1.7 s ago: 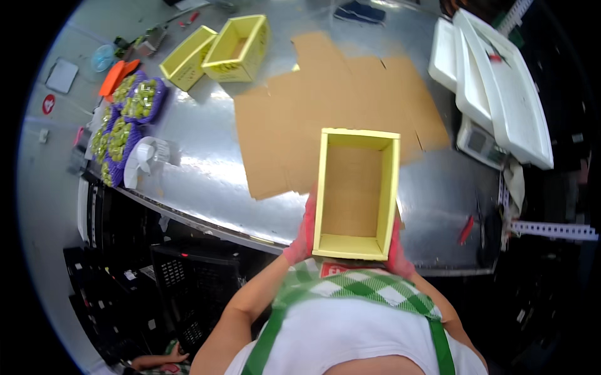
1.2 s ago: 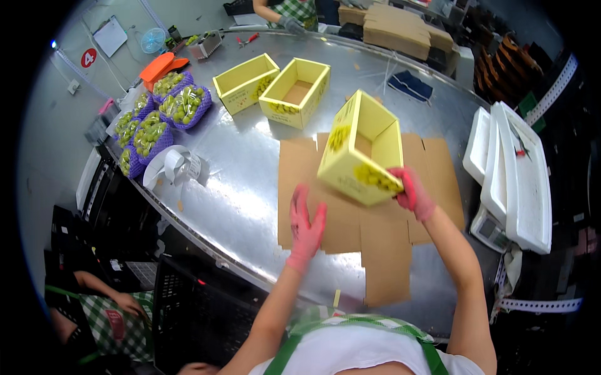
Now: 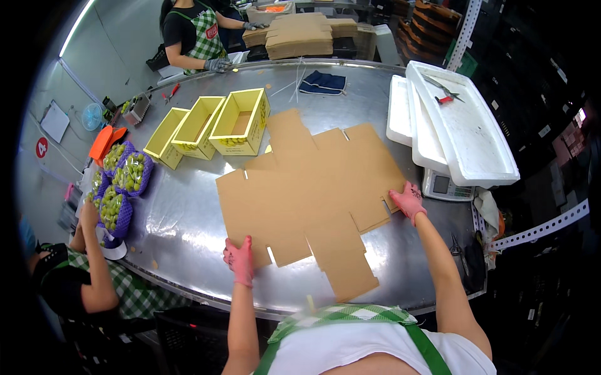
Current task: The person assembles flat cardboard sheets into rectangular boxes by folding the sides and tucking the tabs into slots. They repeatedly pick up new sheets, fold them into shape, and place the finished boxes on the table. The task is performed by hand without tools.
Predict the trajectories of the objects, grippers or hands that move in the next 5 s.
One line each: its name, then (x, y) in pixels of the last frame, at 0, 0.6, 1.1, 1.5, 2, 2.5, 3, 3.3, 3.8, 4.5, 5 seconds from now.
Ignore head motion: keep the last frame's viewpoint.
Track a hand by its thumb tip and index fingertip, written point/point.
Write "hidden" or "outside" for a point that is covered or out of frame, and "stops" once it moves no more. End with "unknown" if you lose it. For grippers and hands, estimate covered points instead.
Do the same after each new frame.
yellow and brown cardboard box blank: (315, 192) (318, 233) (315, 219) (314, 214) (329, 210) (324, 205) (318, 223) (324, 239) (322, 245) (322, 228) (320, 229)
left hand: (248, 237)/(226, 239) (243, 221)/(226, 208) (288, 238)/(279, 227) (284, 236)/(245, 223) (314, 250)/(312, 229) (288, 252)/(296, 236) (251, 177)/(247, 169) (311, 264)/(310, 246) (311, 304)/(329, 291) (307, 267)/(287, 245) (310, 267)/(291, 245)
right hand: (392, 192)/(408, 184) (393, 198)/(405, 186) (346, 216)/(352, 210) (349, 209)/(370, 193) (352, 208)/(346, 191) (371, 232)/(357, 223) (364, 173)/(362, 167) (364, 247)/(365, 233) (363, 295)/(342, 286) (339, 268)/(342, 269) (341, 276)/(348, 251)

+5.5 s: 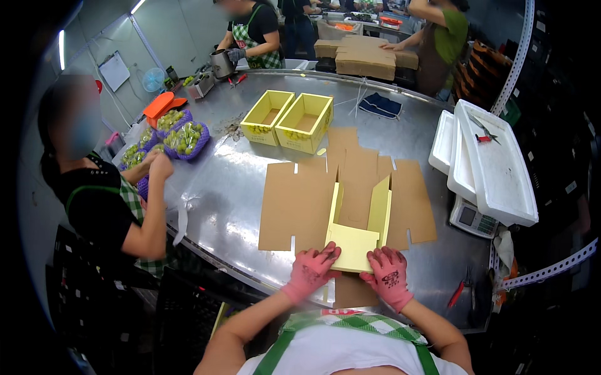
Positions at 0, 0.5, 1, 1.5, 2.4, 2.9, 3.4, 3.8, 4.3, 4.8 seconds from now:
yellow and brown cardboard box blank: (358, 217) (357, 221) (354, 225) (353, 222) (338, 231) (333, 237) stops
left hand: (338, 273)/(338, 250) (335, 273)/(328, 262) (339, 279)/(334, 268) (332, 278)/(343, 261) (341, 295)/(363, 269) (338, 302)/(367, 278) (357, 298)/(371, 283) (352, 301)/(372, 284) (355, 300)/(374, 279) (358, 298)/(372, 284)
right hand: (364, 275)/(371, 254) (359, 277)/(366, 266) (353, 278)/(362, 271) (355, 284)/(361, 273) (362, 246)/(368, 226) (359, 255)/(363, 232) stops

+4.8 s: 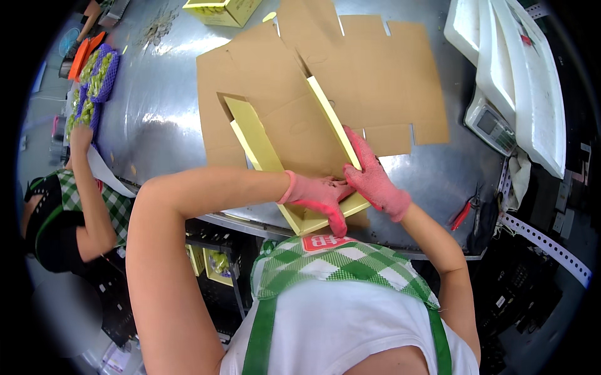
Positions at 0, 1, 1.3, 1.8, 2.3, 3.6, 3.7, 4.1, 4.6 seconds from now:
yellow and brown cardboard box blank: (299, 145) (311, 152) (325, 155) (342, 156) (336, 170) (332, 185) (335, 184) (327, 177) (325, 177)
left hand: (341, 234)/(361, 202) (279, 196)/(266, 166) (283, 185)/(279, 162) (294, 154)/(280, 123) (315, 117)/(330, 90) (314, 133)/(308, 98) (327, 150)/(333, 111) (347, 143)/(353, 101) (360, 137)/(370, 103)
right hand: (345, 169)/(343, 131) (345, 232)/(334, 205) (334, 229)/(314, 215) (319, 203)/(322, 172) (380, 130)/(371, 111) (359, 162)/(360, 134) (358, 155)/(362, 127) (359, 132)/(362, 124) (388, 130)/(370, 119)

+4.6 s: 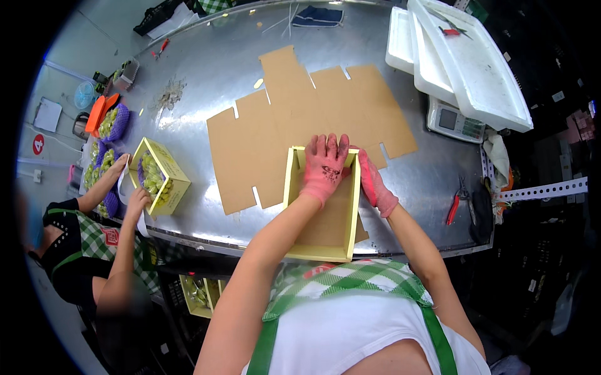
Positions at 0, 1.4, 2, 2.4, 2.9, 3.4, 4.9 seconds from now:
yellow and brown cardboard box blank: (322, 206) (340, 202) (343, 205) (341, 203) (334, 207) (332, 203) (139, 168)
left hand: (344, 166)/(344, 134) (288, 143)/(312, 145) (294, 144)/(311, 152) (271, 152)/(287, 143) (283, 150)/(296, 139) (307, 220)/(303, 197) (235, 183)/(212, 186)
right hand: (362, 150)/(348, 149) (315, 165)/(312, 135) (315, 161)/(312, 143) (406, 122)/(397, 115) (363, 143)/(348, 140) (371, 220)/(366, 205) (396, 137)/(409, 137)

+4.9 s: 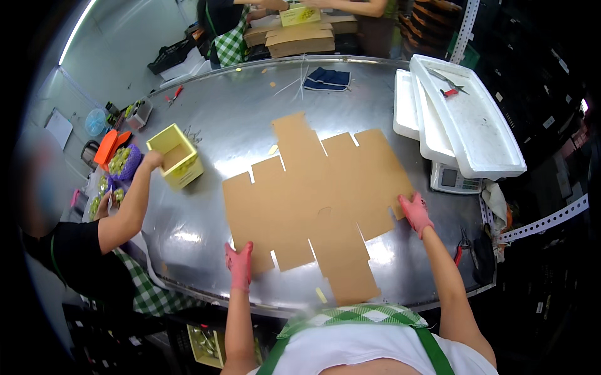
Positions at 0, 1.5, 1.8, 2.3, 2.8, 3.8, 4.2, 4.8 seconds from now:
yellow and brown cardboard box blank: (321, 197) (313, 203) (315, 203) (321, 201) (327, 185) (339, 231) (337, 219) (337, 217)
left hand: (249, 243)/(225, 243) (283, 235)/(251, 224) (289, 229)/(254, 210) (295, 270)/(305, 245) (270, 183)/(271, 176) (336, 293)/(345, 284) (338, 264)/(334, 260) (342, 273)/(332, 255)
right hand: (400, 198)/(412, 196) (358, 202)/(376, 189) (360, 203)/(377, 182) (369, 224)/(353, 215) (373, 161)/(370, 148) (372, 281)/(365, 277) (362, 267)/(369, 242) (356, 271)/(347, 251)

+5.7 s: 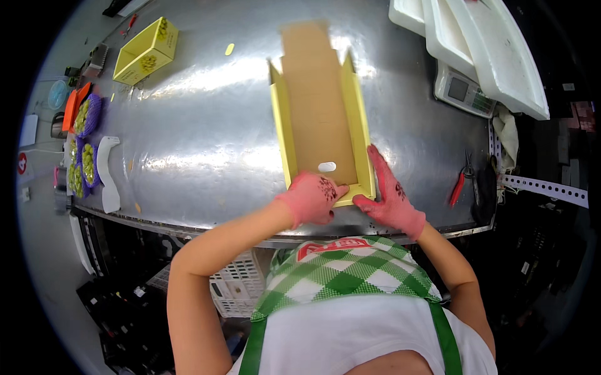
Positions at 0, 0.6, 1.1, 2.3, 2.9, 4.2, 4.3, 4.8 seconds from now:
yellow and brown cardboard box blank: (321, 131) (313, 142) (310, 133) (324, 148) (323, 150) (319, 177) (317, 181) (317, 188)
left hand: (331, 217)/(340, 186) (341, 229)/(362, 195) (339, 204)/(333, 164) (287, 180)/(288, 159) (292, 119)/(293, 90) (318, 129)/(314, 126) (312, 130)/(307, 127) (301, 149)/(290, 116)
right hand: (356, 202)/(371, 152) (349, 213)/(363, 150) (352, 207)/(345, 164) (328, 229)/(318, 210) (342, 106)/(337, 83) (341, 95)/(334, 107) (340, 109)/(336, 116) (333, 155)/(322, 120)

